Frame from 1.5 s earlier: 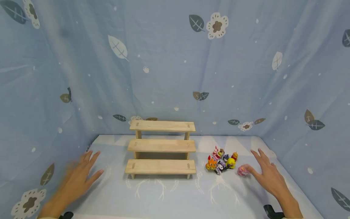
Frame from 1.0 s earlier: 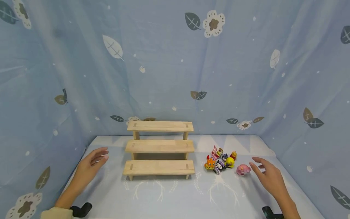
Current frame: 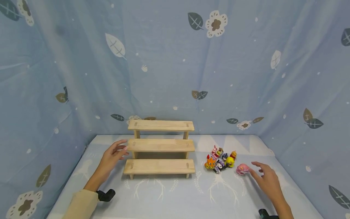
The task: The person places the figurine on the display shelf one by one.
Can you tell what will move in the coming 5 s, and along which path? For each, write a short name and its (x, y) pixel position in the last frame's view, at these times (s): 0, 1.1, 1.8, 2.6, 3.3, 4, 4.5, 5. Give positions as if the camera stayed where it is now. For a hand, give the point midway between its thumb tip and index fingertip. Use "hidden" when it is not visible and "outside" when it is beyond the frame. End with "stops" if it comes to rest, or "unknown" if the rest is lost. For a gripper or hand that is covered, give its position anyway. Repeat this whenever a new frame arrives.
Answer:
pink figurine: (243, 169) (242, 170) (243, 169) (243, 164) (236, 157) (221, 148) (210, 141) (198, 135)
right hand: (249, 167) (242, 168) (241, 168) (241, 161) (234, 155) (220, 145) (208, 140) (196, 135)

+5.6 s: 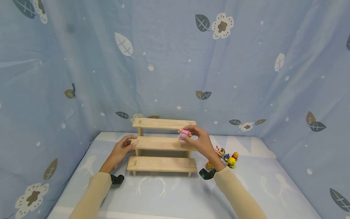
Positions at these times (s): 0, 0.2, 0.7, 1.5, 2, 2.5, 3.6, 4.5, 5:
pink figurine: (185, 134) (180, 134) (168, 127) (151, 120) (146, 120) stops
right hand: (182, 133) (177, 133) (165, 127) (148, 120) (142, 119) (143, 118) (163, 120) (196, 129) (212, 140)

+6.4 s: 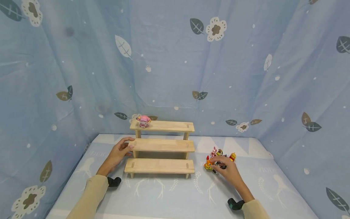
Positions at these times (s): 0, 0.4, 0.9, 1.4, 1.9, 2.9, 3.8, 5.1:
orange spiky figurine: (208, 164) (209, 164) (210, 161) (213, 157) (213, 155) (210, 144) (202, 135) (182, 125)
right hand: (209, 164) (206, 165) (208, 162) (211, 156) (211, 154) (208, 142) (199, 134) (180, 125)

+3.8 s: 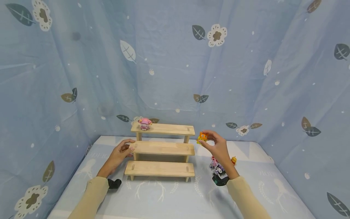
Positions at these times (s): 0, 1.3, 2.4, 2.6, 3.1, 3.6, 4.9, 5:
orange spiky figurine: (202, 138) (183, 128) (163, 124) stops
right hand: (200, 137) (181, 128) (160, 124) (159, 124) (159, 125) (172, 127) (221, 149) (223, 151)

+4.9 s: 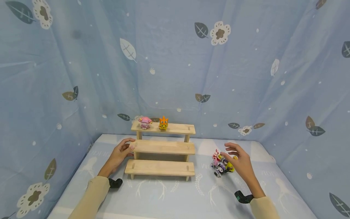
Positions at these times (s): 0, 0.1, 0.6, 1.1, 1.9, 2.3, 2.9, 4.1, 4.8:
yellow round figurine: (230, 167) (230, 167) (230, 167) (230, 166) (230, 166) (230, 165) (231, 162) (224, 154) (217, 149)
right hand: (223, 149) (225, 151) (234, 159) (232, 162) (228, 165) (229, 164) (230, 159) (222, 152) (216, 147)

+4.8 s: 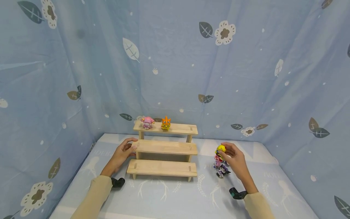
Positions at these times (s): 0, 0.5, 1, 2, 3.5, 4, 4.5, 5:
yellow round figurine: (221, 150) (214, 146) (208, 142) (192, 130) (184, 126) stops
right hand: (219, 148) (213, 144) (207, 139) (191, 128) (181, 124) (195, 126) (210, 141) (220, 155)

